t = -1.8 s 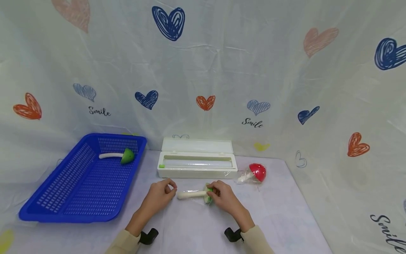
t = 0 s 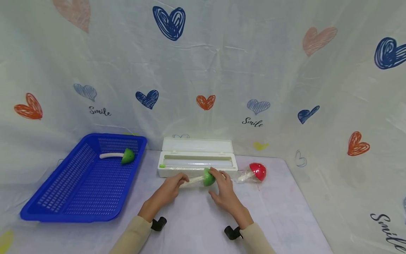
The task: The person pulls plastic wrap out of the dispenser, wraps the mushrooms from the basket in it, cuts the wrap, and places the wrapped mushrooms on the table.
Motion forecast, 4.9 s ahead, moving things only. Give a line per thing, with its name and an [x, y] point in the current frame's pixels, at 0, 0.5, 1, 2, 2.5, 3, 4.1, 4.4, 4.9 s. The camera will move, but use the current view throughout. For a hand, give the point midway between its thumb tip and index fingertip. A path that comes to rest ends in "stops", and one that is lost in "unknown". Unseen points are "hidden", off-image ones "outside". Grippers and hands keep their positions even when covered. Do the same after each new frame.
toy mushroom with green cap and white stem: [201, 179] [201, 179] [204, 177] [206, 174] [206, 182] [205, 181] [207, 200] [201, 203] [196, 196]
left hand: [183, 183] [185, 184] [186, 186] [189, 181] [188, 180] [188, 180] [188, 194] [184, 198] [180, 193]
right hand: [207, 183] [207, 179] [209, 180] [214, 176] [216, 175] [217, 175] [216, 191] [212, 193] [206, 187]

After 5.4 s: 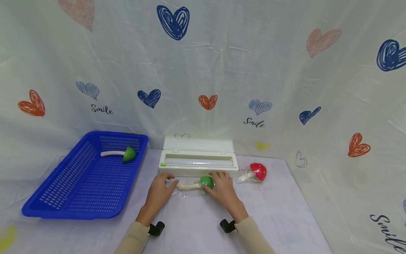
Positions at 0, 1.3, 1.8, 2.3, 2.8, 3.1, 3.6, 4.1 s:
small green cutter slider: [164, 164] [163, 164] [161, 163] [166, 164] [170, 164] [175, 164] [181, 165] [198, 165]
left hand: [173, 181] [167, 164] stops
right hand: [203, 182] [163, 163] [159, 164] [161, 165] [167, 166] [173, 166] [177, 167] [195, 167]

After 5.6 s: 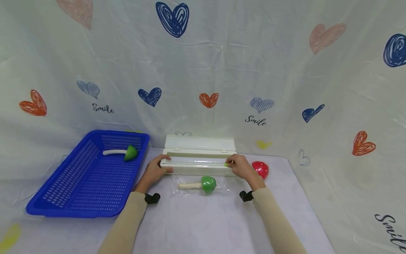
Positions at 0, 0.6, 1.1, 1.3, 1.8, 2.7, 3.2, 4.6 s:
toy mushroom with green cap and white stem: [200, 186] [200, 186] [200, 186] [200, 186] [200, 186] [197, 198] [197, 203] [196, 201]
small green cutter slider: [227, 165] [233, 165] [234, 166] stops
left hand: [168, 165] [168, 166] [168, 165] [169, 164] [168, 162] [182, 201] [177, 210] [177, 206]
right hand: [227, 167] [232, 168] [235, 167] [237, 167] [222, 171] [209, 192] [210, 197] [210, 196]

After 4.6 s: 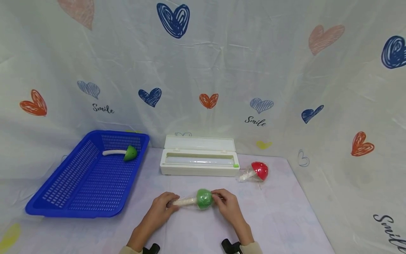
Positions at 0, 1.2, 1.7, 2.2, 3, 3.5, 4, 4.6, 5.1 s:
toy mushroom with green cap and white stem: [196, 200] [199, 200] [199, 199] [198, 196] [203, 195] [212, 193] [223, 192] [240, 192] [253, 191]
left hand: [177, 206] [176, 206] [175, 208] [175, 204] [180, 205] [188, 202] [201, 201] [218, 200] [232, 199]
right hand: [209, 197] [212, 196] [213, 197] [211, 196] [217, 195] [226, 194] [238, 192] [254, 191] [268, 190]

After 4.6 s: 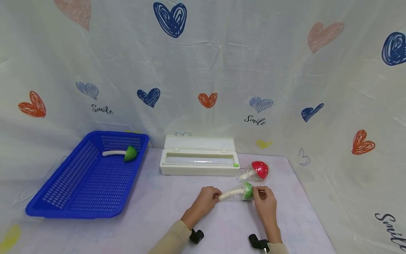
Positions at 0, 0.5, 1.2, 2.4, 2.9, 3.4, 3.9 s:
toy mushroom with green cap and white stem: [240, 192] [253, 191] [268, 186] [273, 198] stops
left hand: [219, 200] [232, 198] [252, 198] [199, 167] [179, 166] [178, 162] [179, 162]
right hand: [255, 190] [268, 190] [286, 187] [246, 159] [216, 164] [214, 167] [214, 163]

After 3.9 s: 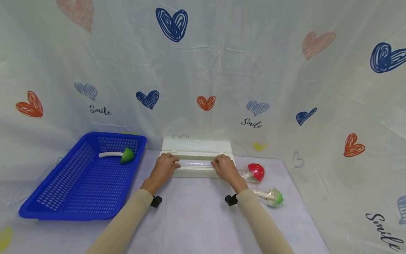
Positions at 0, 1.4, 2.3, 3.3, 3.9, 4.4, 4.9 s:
clear plastic wrap sheet: [196, 164] [198, 165] [199, 165] [199, 167] [200, 168] [201, 170] [202, 172]
left hand: [176, 164] [177, 167] [174, 168] [173, 172] [172, 173] stops
right hand: [212, 165] [214, 164] [216, 167] [217, 171] [219, 173] [221, 175] [223, 178]

